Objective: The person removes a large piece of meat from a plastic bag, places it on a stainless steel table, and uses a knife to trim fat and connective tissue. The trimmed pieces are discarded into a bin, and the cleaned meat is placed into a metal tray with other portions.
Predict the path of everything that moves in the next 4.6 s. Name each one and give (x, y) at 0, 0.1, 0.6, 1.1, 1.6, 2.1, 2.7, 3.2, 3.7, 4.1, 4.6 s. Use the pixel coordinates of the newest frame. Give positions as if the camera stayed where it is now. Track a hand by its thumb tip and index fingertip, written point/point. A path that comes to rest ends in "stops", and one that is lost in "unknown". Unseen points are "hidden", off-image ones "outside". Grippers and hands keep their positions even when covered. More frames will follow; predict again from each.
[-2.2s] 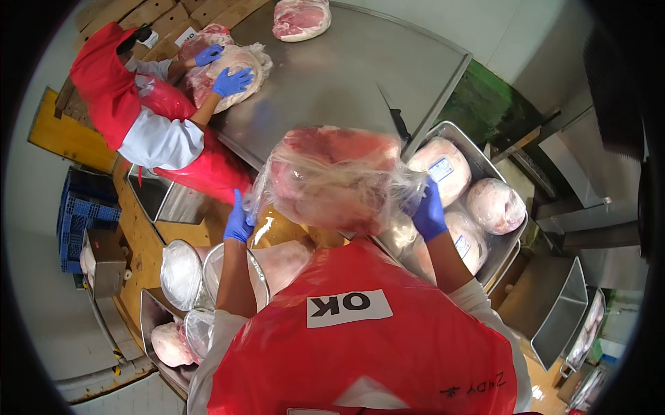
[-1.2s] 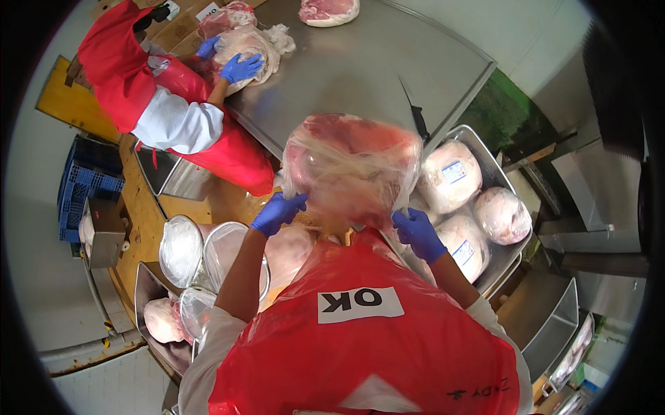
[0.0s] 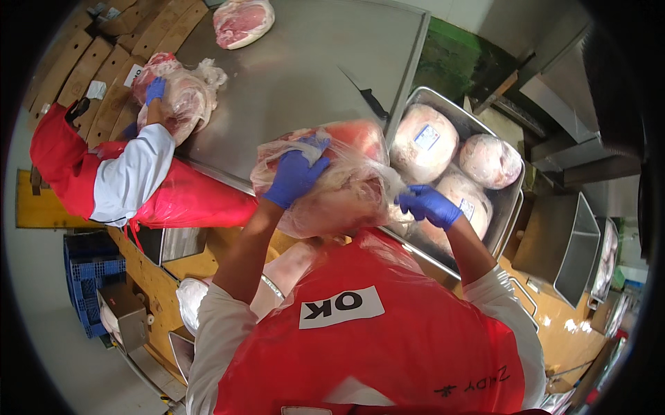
large piece of raw pork: (327, 178) (325, 179) (326, 175) (328, 175) (300, 179) (305, 183) (309, 177) (317, 179) (322, 183) (325, 170) (322, 170)
clear plastic wrap: (348, 174) (350, 177) (358, 164) (328, 153) (290, 174) (300, 198) (311, 180) (323, 160) (333, 179) (311, 163) (329, 176)
left hand: (326, 161)/(328, 143) (326, 161)/(328, 143) (323, 151)/(321, 128) (309, 125)/(303, 124) (252, 166)/(249, 165) (307, 245)/(311, 245) (284, 164)/(282, 163) (269, 185)/(267, 187) (263, 182)/(243, 170) (200, 162)/(201, 163) (278, 194)/(272, 187)
right hand: (399, 197)/(397, 204) (397, 223)/(394, 221) (447, 159)/(440, 158) (339, 118)/(352, 95) (343, 162)/(336, 133) (329, 168)/(327, 139) (328, 154)/(332, 142) (393, 102)/(398, 103) (414, 120)/(410, 126) (420, 116)/(418, 120) (382, 141)/(389, 146)

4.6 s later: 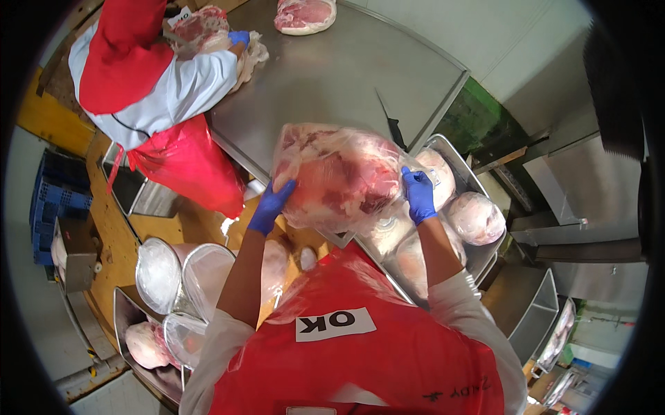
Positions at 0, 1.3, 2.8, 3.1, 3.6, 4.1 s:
large piece of raw pork: (339, 176) (339, 176) (327, 202) (329, 166) (342, 154) (337, 160)
clear plastic wrap: (343, 185) (340, 194) (327, 218) (329, 183) (331, 190) (337, 183)
left hand: (291, 183)/(284, 176) (288, 216)/(294, 218) (265, 228)/(270, 230) (263, 168)/(268, 171) (259, 193)/(264, 199) (317, 172)/(310, 179)
right hand: (400, 170)/(404, 177) (399, 216)/(401, 217) (403, 220)/(401, 228) (402, 187)/(398, 194) (400, 212)/(396, 215) (397, 178)/(392, 184)

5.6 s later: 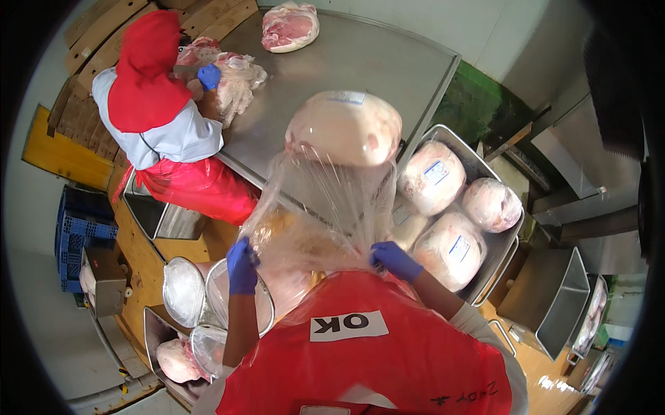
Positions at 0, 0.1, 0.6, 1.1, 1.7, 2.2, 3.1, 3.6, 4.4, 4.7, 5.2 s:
large piece of raw pork: (344, 129) (344, 123) (341, 122) (330, 131) (338, 130) (336, 133) (339, 132) (337, 133) (322, 161) (325, 121) (311, 109)
clear plastic wrap: (324, 207) (326, 209) (333, 185) (320, 203) (301, 188) (316, 192) (311, 188) (318, 196) (301, 213) (302, 179) (287, 179)
left hand: (245, 236)/(247, 246) (243, 245)/(244, 255) (328, 189)/(346, 186) (295, 226)/(317, 226) (283, 232)/(279, 222) (311, 184)/(301, 184) (295, 191)/(299, 191) (316, 217)/(320, 213) (290, 219)/(300, 220) (288, 207)/(295, 204) (256, 270)/(259, 268)
right hand: (374, 252)/(372, 259) (370, 257)/(370, 264) (333, 212)/(328, 206) (350, 122)/(356, 106) (342, 126)/(344, 129) (322, 210)/(326, 198) (361, 151)/(375, 128) (353, 176)/(363, 128) (326, 187)/(325, 136) (334, 94)/(341, 77) (334, 89)/(334, 82)

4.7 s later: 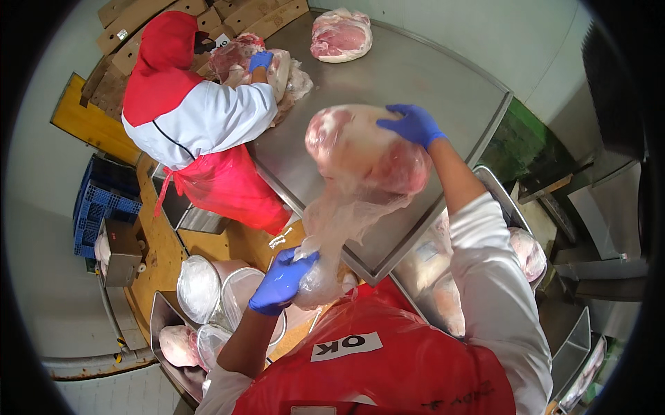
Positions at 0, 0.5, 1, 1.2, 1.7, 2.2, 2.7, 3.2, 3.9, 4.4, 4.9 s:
large piece of raw pork: (366, 149) (352, 132) (355, 141) (356, 147) (388, 191) (386, 191) (385, 195) (394, 193) (395, 199) (392, 197) (384, 204)
clear plastic wrap: (335, 228) (318, 215) (337, 212) (353, 201) (384, 213) (403, 211) (383, 227) (372, 212) (383, 235) (373, 237) (372, 244)
left hand: (316, 256)/(323, 252) (274, 302)/(277, 299) (272, 256)/(264, 250) (307, 218)/(291, 198) (374, 201)/(382, 175) (354, 184)/(350, 174) (283, 225)/(279, 221) (323, 170)/(326, 166) (336, 235)/(341, 235) (347, 245)/(352, 234) (334, 241)/(339, 239)
right hand: (379, 129)/(389, 107) (379, 119)/(380, 110) (387, 218)/(399, 222) (393, 237)/(403, 243) (419, 259)/(427, 253) (481, 180)/(478, 183) (475, 235)/(478, 229) (421, 238)/(438, 212) (444, 241)/(446, 241) (457, 228)/(454, 226) (412, 265)/(410, 266)

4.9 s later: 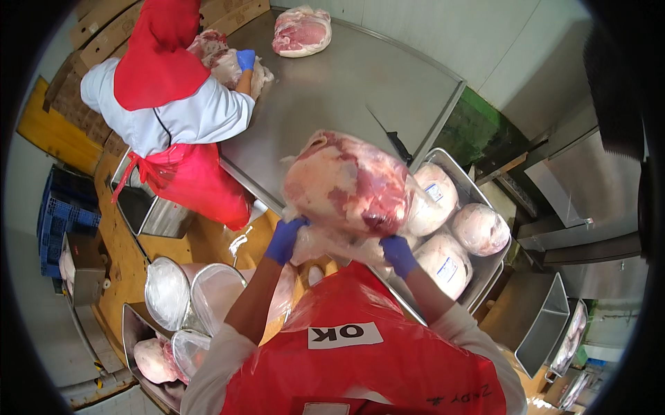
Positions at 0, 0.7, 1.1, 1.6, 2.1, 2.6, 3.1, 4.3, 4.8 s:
large piece of raw pork: (348, 185) (346, 163) (357, 140) (357, 139) (362, 140) (353, 142) (347, 177) (398, 133) (379, 157)
clear plastic wrap: (341, 223) (340, 197) (332, 194) (331, 216) (329, 206) (341, 207) (323, 233) (316, 193) (311, 227)
left hand: (303, 222)/(307, 220) (299, 181)/(303, 180) (284, 196)/(285, 181) (295, 239)/(293, 242) (297, 189)/(293, 194) (332, 193)/(333, 203) (302, 216)/(309, 217) (260, 189)/(262, 195) (283, 234)/(282, 234)
right hand: (382, 242)/(379, 243) (391, 226)/(386, 230) (354, 244)/(349, 244) (371, 208)/(377, 196) (380, 185)/(391, 177) (374, 202)/(375, 202) (364, 237)/(364, 241) (355, 253)/(348, 252) (316, 237)/(320, 228)

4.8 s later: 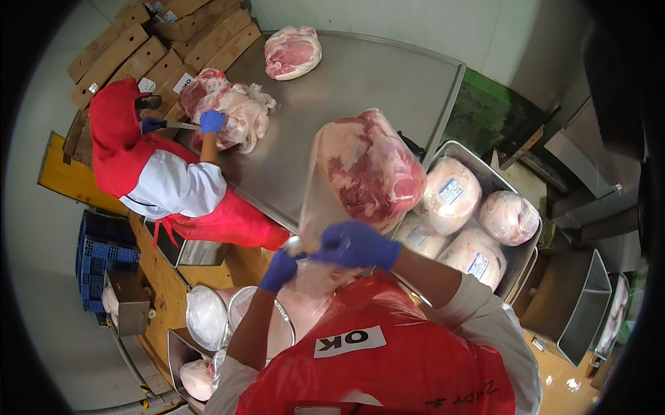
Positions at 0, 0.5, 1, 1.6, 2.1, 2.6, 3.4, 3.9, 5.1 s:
large piece of raw pork: (369, 169) (345, 187) (339, 187) (360, 173) (359, 176) (363, 178) (361, 183) (358, 187) (334, 205)
clear plastic wrap: (324, 244) (297, 237) (298, 228) (339, 239) (366, 247) (360, 252) (371, 260) (371, 262) (319, 251)
left hand: (302, 252)/(301, 253) (279, 240)/(277, 241) (283, 191)/(275, 192) (297, 229)/(299, 232) (364, 257)/(357, 255) (341, 261)/(342, 262) (371, 245)/(374, 249) (365, 247)/(365, 249) (302, 264)/(301, 254)
right hand: (323, 255)/(327, 245) (364, 157)/(364, 147) (352, 230)/(354, 195) (410, 180)/(410, 146) (403, 192)/(402, 194) (395, 236)/(396, 241) (379, 235)/(382, 240) (407, 234)/(409, 237) (386, 185)/(387, 181)

